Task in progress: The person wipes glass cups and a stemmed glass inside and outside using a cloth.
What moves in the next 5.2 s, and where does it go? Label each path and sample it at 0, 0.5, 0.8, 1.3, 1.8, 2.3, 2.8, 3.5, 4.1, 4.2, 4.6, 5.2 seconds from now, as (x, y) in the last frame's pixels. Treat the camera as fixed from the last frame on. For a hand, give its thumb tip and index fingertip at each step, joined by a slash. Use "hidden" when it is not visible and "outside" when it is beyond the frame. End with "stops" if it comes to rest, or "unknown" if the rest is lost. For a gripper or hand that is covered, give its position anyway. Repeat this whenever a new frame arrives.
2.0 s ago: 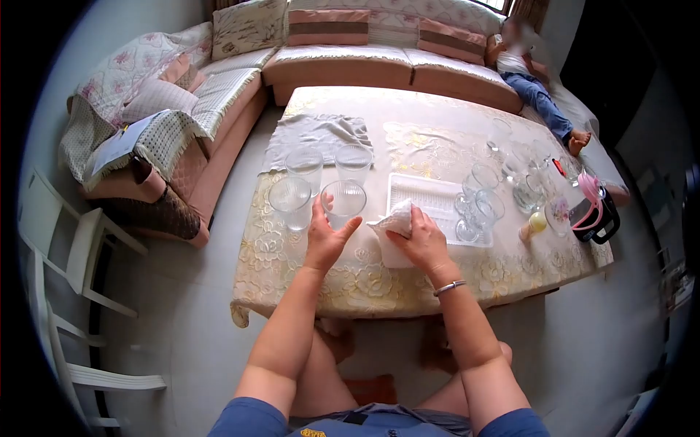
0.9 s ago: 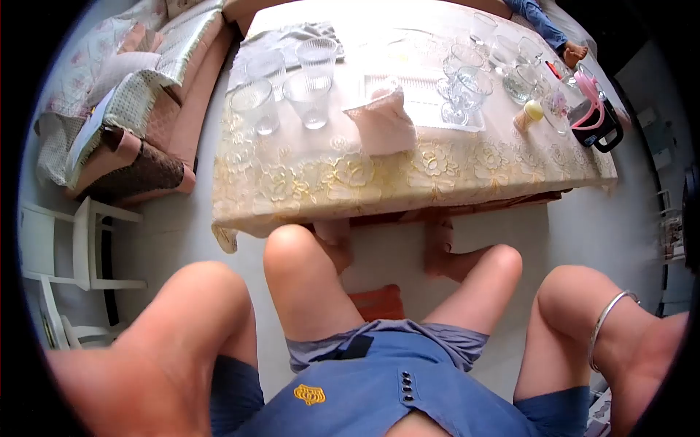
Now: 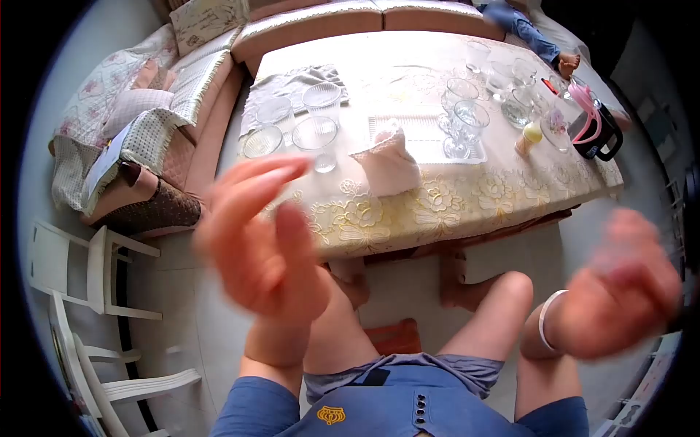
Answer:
white textured cloth: (387, 163) (386, 160) (417, 173) (504, 187) (519, 189) (555, 194) (526, 212) (481, 240) (491, 230) (492, 232) (479, 257) (488, 240)
patterned stemmed glass: (466, 126) (466, 126) (466, 126) (466, 126) (470, 123) (495, 154) (470, 209) (461, 249) (458, 234) (457, 238) (466, 228) (466, 223)
left hand: (293, 209)/(285, 164) (378, 181)/(359, 155) (401, 183)/(386, 166) (470, 167)/(441, 136) (487, 141)/(449, 110) (494, 175)/(478, 123) (465, 235)/(468, 179) (456, 275)/(476, 215) (452, 207)/(442, 193) (450, 210)/(442, 205) (482, 226)/(474, 192) (476, 205)/(485, 209)
right hand: (634, 302)/(619, 269) (396, 158)/(404, 152) (437, 170)/(425, 167) (521, 194)/(506, 178) (536, 197)/(520, 179) (569, 208)/(553, 187) (512, 201)/(515, 182) (459, 241)/(463, 221) (485, 232)/(476, 216) (493, 231)/(481, 217) (455, 234)/(445, 214) (484, 227)/(456, 216)

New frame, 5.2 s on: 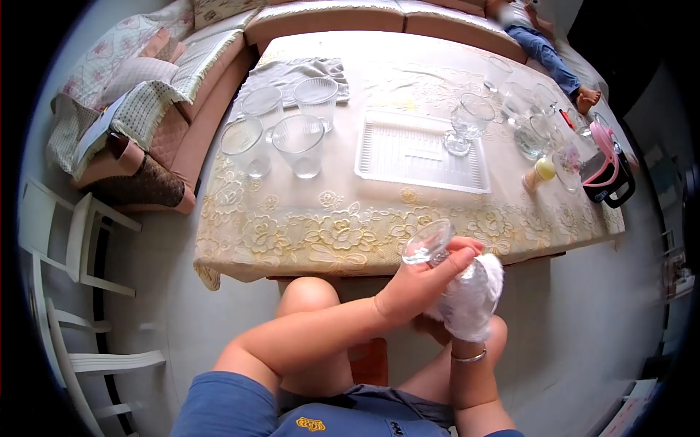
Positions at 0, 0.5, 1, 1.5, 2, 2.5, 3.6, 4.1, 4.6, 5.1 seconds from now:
white textured cloth: (476, 300) (483, 285) (472, 290) (458, 319) (434, 319) (463, 293) (431, 288) (422, 300) (426, 293) (426, 308)
patterned stemmed glass: (454, 273) (446, 273) (449, 274) (444, 293) (453, 285) (447, 275) (400, 242) (413, 269) (418, 267) (419, 268)
left hand: (470, 256)/(480, 259) (457, 249)/(471, 256) (460, 254)/(475, 263) (467, 276)/(477, 278) (463, 270)/(478, 267) (451, 255)/(468, 260) (397, 207)/(422, 214) (425, 243)/(437, 251) (427, 235)/(438, 244) (433, 240)/(450, 249)
right hand: (474, 278)/(445, 258) (488, 272)/(463, 254) (460, 275)/(445, 259) (434, 283)/(429, 259) (421, 292)/(417, 265) (467, 270)/(447, 259) (442, 283)/(437, 257) (392, 325)/(401, 272) (394, 315)/(408, 272) (405, 326)/(421, 269)

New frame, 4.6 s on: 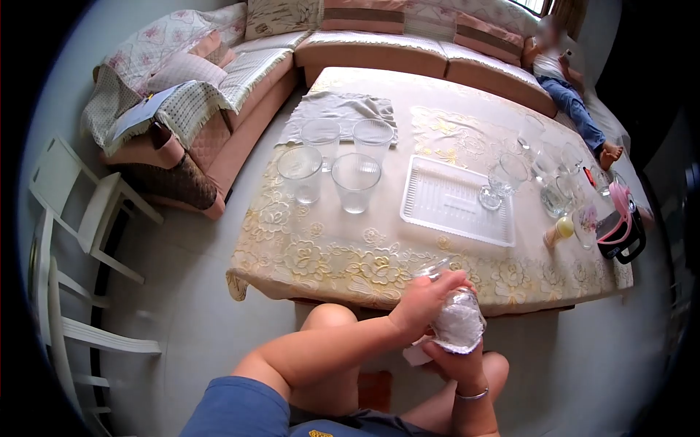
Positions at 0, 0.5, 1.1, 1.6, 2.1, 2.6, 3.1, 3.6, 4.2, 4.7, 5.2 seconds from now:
white textured cloth: (454, 330) (452, 343) (450, 356) (462, 369) (461, 340) (455, 329) (451, 329) (477, 354) (458, 330) stops
patterned stemmed glass: (452, 306) (456, 307) (460, 314) (469, 312) (465, 305) (457, 304) (456, 305) (474, 312) (463, 307) (461, 309) (456, 306)
left hand: (462, 279)/(470, 288) (470, 284)/(481, 293) (478, 289)/(491, 299) (484, 296)/(497, 302) (473, 283)/(483, 289) (467, 277)/(475, 287) (467, 279)/(478, 290) (484, 295)/(495, 294) (470, 274)/(479, 286) (463, 277)/(480, 289) (458, 273)/(472, 285)
right hand: (424, 346)/(440, 310) (434, 356)/(451, 309) (451, 366)/(452, 311) (487, 368)/(456, 310) (443, 350)/(454, 309) (424, 347)/(445, 302) (418, 346)/(436, 313) (494, 358)/(461, 314) (425, 336)/(453, 303) (421, 352)/(440, 318) (424, 349)/(451, 309)

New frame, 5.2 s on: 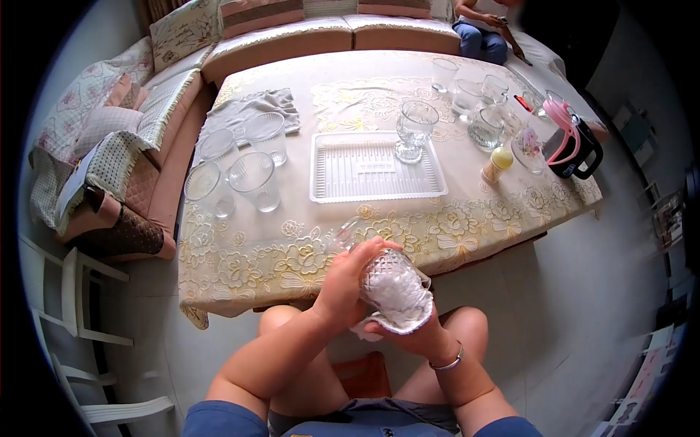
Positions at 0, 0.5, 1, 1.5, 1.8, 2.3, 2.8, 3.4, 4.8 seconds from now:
white textured cloth: (398, 306) (414, 288) (402, 262) (401, 293) (414, 299) (425, 319) (421, 293) (430, 308) (445, 298)
patterned stemmed glass: (384, 276) (350, 255) (371, 263) (378, 279) (389, 282) (396, 286) (396, 274) (399, 272) (419, 268)
left hand: (372, 242)/(397, 250) (332, 222)/(358, 223) (364, 233)/(391, 241) (374, 246)/(396, 250) (385, 260)/(404, 262) (399, 269)/(414, 256) (392, 253)/(405, 251) (403, 262)/(409, 254) (422, 272)/(422, 250)
right hand: (363, 330)/(379, 281) (430, 290)/(408, 272) (387, 324)/(404, 252) (396, 305)/(401, 260) (409, 283)/(422, 266) (382, 289)/(384, 273) (408, 281)/(433, 264) (400, 279)/(407, 265) (417, 273)/(420, 259)

